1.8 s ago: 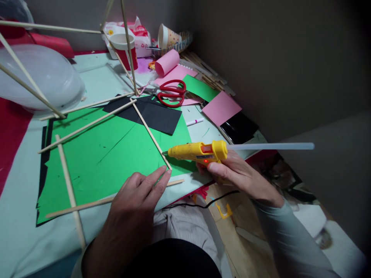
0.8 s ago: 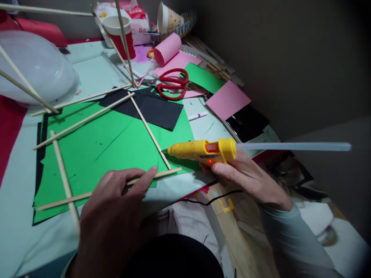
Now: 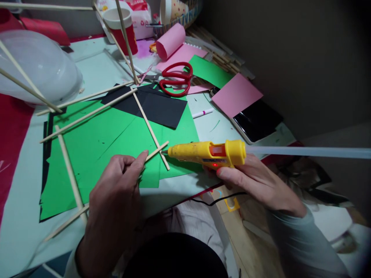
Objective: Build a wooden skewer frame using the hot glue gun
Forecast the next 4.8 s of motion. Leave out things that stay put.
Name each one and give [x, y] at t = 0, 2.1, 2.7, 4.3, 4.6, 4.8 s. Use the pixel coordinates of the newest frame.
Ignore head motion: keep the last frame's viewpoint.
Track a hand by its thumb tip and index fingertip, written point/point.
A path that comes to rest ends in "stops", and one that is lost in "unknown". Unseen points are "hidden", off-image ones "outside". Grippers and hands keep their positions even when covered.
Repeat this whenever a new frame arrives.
yellow hot glue gun: [212, 153] [203, 156] [205, 154] [220, 149] [220, 144] [225, 143]
wooden skewer: [109, 190] [104, 196] [104, 196] [109, 184] [112, 180] [108, 182]
left hand: [133, 169]/[148, 154] [136, 167]/[148, 155] [135, 168]/[149, 154] [137, 167]/[150, 154] [138, 169]/[145, 150] [124, 189]/[128, 171]
right hand: [210, 166]/[229, 180] [208, 170]/[207, 181] [205, 171]/[210, 180] [222, 164]/[213, 175] [224, 158]/[213, 169] [230, 156]/[210, 172]

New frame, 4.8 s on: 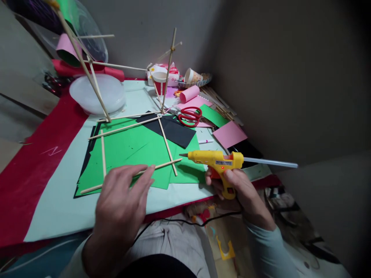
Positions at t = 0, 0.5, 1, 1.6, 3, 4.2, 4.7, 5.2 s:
yellow hot glue gun: [220, 162] [205, 161] [154, 190] [146, 191] [134, 181] [138, 179] [138, 176] [139, 176]
left hand: [147, 182]/[156, 167] [118, 200]/[105, 197] [122, 202]/[90, 181] [104, 201]/[95, 180] [89, 191]/[90, 176] stops
right hand: [223, 170]/[209, 182] [203, 172]/[187, 177] [151, 212]/[145, 196] [143, 215]/[141, 200] [126, 195]/[138, 204] [131, 193]/[135, 194] [135, 191]/[127, 183] [135, 191]/[129, 195]

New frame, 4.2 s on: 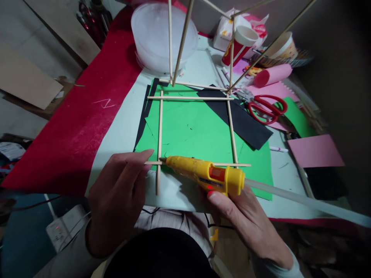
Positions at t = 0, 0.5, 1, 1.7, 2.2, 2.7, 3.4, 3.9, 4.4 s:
yellow hot glue gun: [209, 175] [209, 171] [210, 171] [211, 170] [225, 169] [228, 170] outside [330, 153] [323, 153]
wooden skewer: [191, 164] [191, 164] [191, 164] [191, 163] [175, 158] [173, 158] [191, 157] [204, 157] [205, 159]
left hand: [144, 166]/[157, 154] [145, 166]/[154, 155] [145, 166]/[154, 153] [145, 165]/[153, 151] [148, 157]/[154, 142] [151, 157]/[157, 151] unknown
right hand: [208, 193]/[196, 187] [207, 189]/[189, 172] [207, 189]/[192, 188] [209, 186]/[207, 206] [222, 185]/[211, 201] [226, 186]/[215, 208] outside/[323, 169] [319, 144]/[278, 153] [307, 147]/[295, 169]

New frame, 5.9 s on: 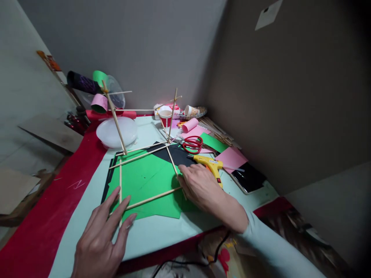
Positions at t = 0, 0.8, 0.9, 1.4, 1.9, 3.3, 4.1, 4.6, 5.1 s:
wooden skewer: [154, 198] [153, 217] [155, 220] [159, 206] [125, 99] hidden hidden [117, 114] [126, 108]
square wooden skewer frame: [147, 175] [147, 189] [148, 189] [146, 172] [141, 138] [130, 147] [133, 148] [130, 143] [134, 144]
left hand: [132, 216]/[133, 199] [106, 194]/[102, 175] [110, 189]/[106, 169] [105, 173]/[109, 169] [111, 152]/[105, 154] [40, 118]/[61, 121] [67, 120]/[86, 124] [62, 119]/[84, 119] [49, 112]/[78, 111]
right hand: [182, 179]/[182, 178] [178, 172]/[177, 167] [176, 172]/[176, 168] [168, 155]/[163, 146] [156, 114]/[146, 115] [48, 125]/[47, 126] [66, 117]/[71, 124] [153, 127]/[154, 130] [155, 156]/[157, 156]

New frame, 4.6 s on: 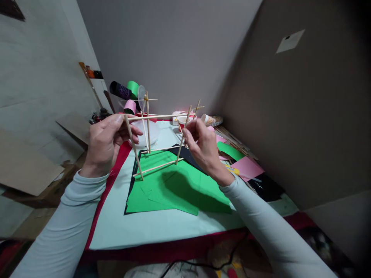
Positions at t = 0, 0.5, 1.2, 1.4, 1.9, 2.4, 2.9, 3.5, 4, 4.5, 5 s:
wooden skewer: [159, 117] [161, 112] [177, 126] [180, 130] [168, 144] [163, 145] [161, 143] [164, 145] [135, 221] [141, 218] [141, 216]
square wooden skewer frame: [158, 142] [161, 142] [175, 156] [178, 160] [169, 175] [164, 170] [163, 169] [161, 174] [158, 193] [163, 190] [163, 189]
left hand: [124, 117]/[137, 118] [118, 111]/[135, 112] [147, 141]/[151, 145] [167, 178]/[161, 170] [155, 194]/[151, 183] [150, 191]/[143, 177] [148, 188]/[141, 176] [140, 187]/[136, 178] [174, 226]/[184, 206] [178, 219]/[191, 206] [175, 218]/[191, 207]
right hand: [183, 130]/[182, 133] [176, 156]/[178, 157] [195, 172]/[198, 182] [197, 170]/[200, 182] [193, 186]/[200, 199] [195, 193]/[198, 197] [193, 196]/[195, 198] [187, 209]/[197, 204] [181, 229]/[192, 229] [198, 215]/[186, 218] [210, 224]/[210, 216]

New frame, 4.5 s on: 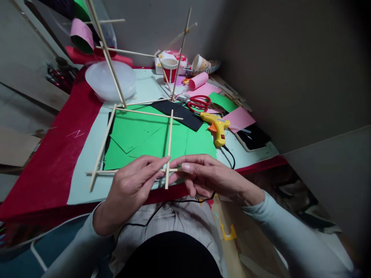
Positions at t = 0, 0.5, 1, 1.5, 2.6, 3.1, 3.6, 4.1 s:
wooden skewer: [111, 174] [112, 172] [114, 175] [116, 172] [119, 174] [143, 166] [146, 163] [144, 160]
square wooden skewer frame: [138, 144] [140, 143] [141, 147] [140, 143] [137, 144] [140, 142] [140, 140] [142, 135]
left hand: [159, 171]/[173, 158] [157, 170]/[173, 158] [160, 172]/[176, 163] [153, 172]/[175, 164] [163, 165]/[171, 149] [163, 166]/[173, 145] [163, 159]/[161, 159] [160, 152]/[161, 155]
right hand: [180, 165]/[168, 169] [192, 172]/[193, 164] [175, 185]/[168, 189] [175, 183]/[170, 186] [207, 170]/[222, 157] [209, 172]/[211, 167] [199, 177]/[199, 175] [197, 164]/[196, 160]

